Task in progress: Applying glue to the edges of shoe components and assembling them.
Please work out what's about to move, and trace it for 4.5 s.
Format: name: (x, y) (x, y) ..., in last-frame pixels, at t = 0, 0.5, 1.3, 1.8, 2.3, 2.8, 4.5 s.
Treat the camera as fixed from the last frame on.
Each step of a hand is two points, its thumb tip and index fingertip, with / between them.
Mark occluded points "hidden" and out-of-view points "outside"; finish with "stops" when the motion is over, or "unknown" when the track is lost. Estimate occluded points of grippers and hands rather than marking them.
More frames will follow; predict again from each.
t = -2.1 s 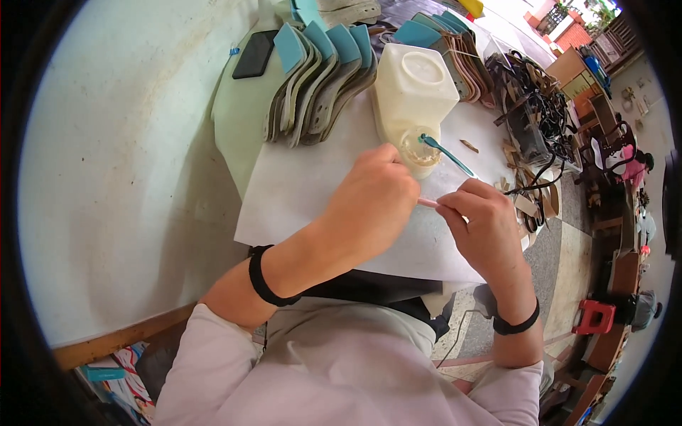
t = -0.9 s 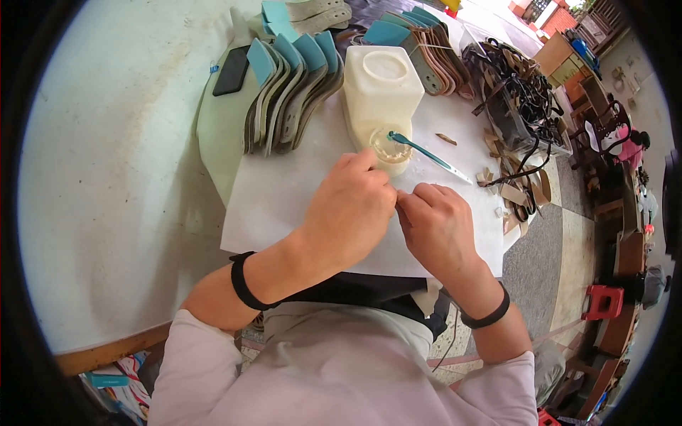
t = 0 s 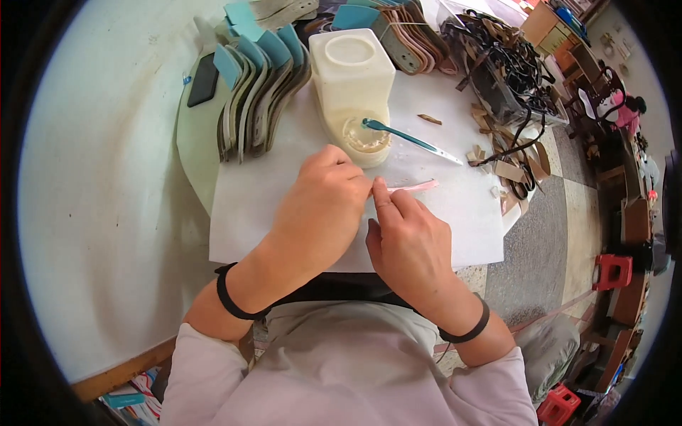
gray insole with blue toe and pink edging: (392, 189) (380, 190) (380, 187) (373, 192) (381, 189) (363, 189) (329, 190)
left hand: (359, 196)/(361, 194) (364, 194)/(363, 190) (364, 193)/(363, 189) (363, 194)/(367, 188) (365, 193)/(364, 189) (353, 198)/(353, 168) (315, 208)/(317, 195)
right hand: (382, 223)/(381, 182) (428, 205)/(418, 176) (414, 194)/(403, 187) (393, 206)/(395, 204) (421, 194)/(409, 181) (399, 198)/(389, 185) (368, 190)/(371, 178)

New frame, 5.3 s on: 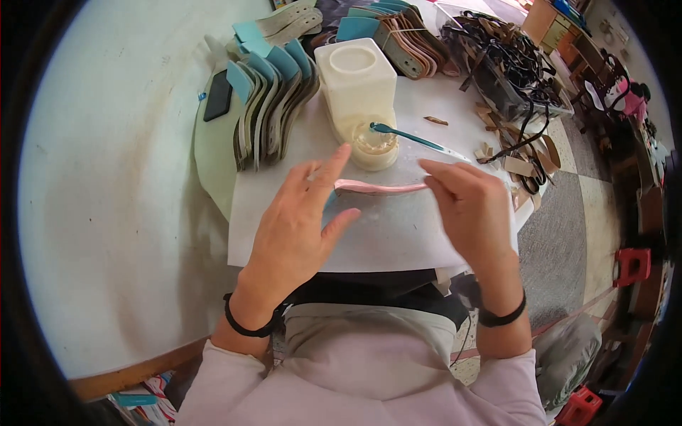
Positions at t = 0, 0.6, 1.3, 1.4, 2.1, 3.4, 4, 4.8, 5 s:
gray insole with blue toe and pink edging: (357, 187) (384, 188) (384, 188) (385, 188) (361, 180) (385, 243) (380, 233) (342, 240) (335, 231)
left hand: (345, 209)/(343, 152) (363, 195)/(368, 185) (359, 196)/(367, 184) (358, 196)/(368, 184) (320, 192)/(324, 178) (363, 240)/(367, 232) (359, 231)/(371, 217) (329, 165)/(338, 167) (274, 148)/(296, 147)
right hand: (429, 180)/(424, 165) (451, 177)/(448, 163) (449, 205)/(449, 184) (447, 206)/(448, 184) (452, 209)/(453, 185) (446, 189)/(445, 188) (439, 169)/(437, 171) (364, 161)/(365, 150) (420, 166)/(421, 157)

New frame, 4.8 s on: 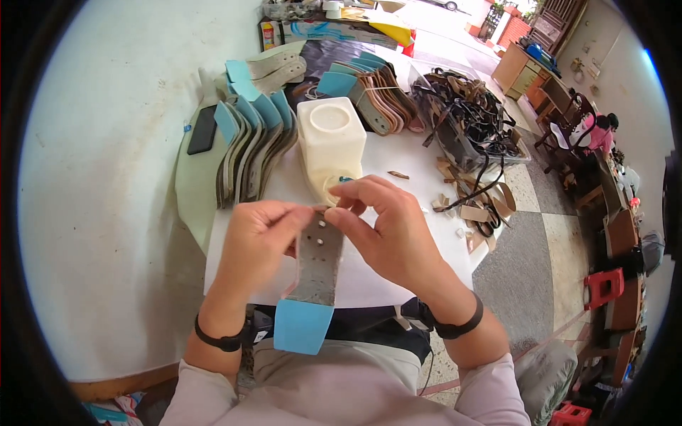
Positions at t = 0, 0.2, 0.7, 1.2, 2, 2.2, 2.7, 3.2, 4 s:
gray insole with blue toe and pink edging: (315, 277) (308, 269) (334, 252) (336, 248) stops
brown leather strip: hidden hidden hidden hidden hidden (475, 94) (485, 90) (516, 109) (546, 139)
left hand: (307, 212)/(314, 215) (260, 192)/(278, 193) (256, 218)/(272, 214) (258, 225)/(273, 218) (263, 233)/(275, 222) (262, 235)/(274, 224) (264, 235)/(276, 224) (257, 233)/(270, 220) (255, 231)/(262, 225)
right hand: (338, 211)/(339, 202) (384, 217)/(385, 209) (489, 173)/(488, 175) (502, 136)/(499, 133) (492, 101)/(491, 98) (480, 98)/(480, 96) (492, 85)/(491, 78) (537, 124)/(537, 101) (595, 127)/(584, 113)

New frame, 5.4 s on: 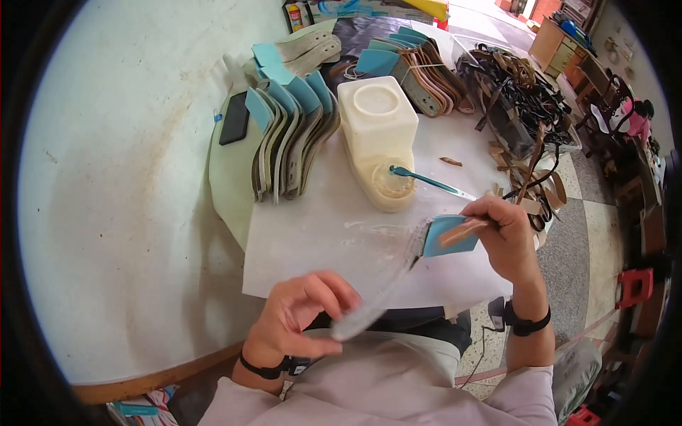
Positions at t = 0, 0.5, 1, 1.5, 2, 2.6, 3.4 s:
gray insole with blue toe and pink edging: (405, 264) (394, 289) (373, 293) (365, 249) (365, 257) (366, 262) (357, 249)
brown leather strip: (469, 227) (445, 238) (431, 232) (458, 226) (456, 237) (438, 227) (397, 243)
left hand: (332, 336)/(330, 303) (410, 225)/(425, 236) (390, 252)/(405, 230) (345, 215)/(310, 194) (348, 232)/(296, 206) (340, 262)/(350, 248) (353, 260)/(353, 240)
right hand: (471, 223)/(463, 215) (448, 227)/(440, 220) (438, 222)/(435, 208) (464, 229)/(455, 219) (458, 237)/(450, 226) (451, 243)/(443, 232) (416, 237)/(407, 229)

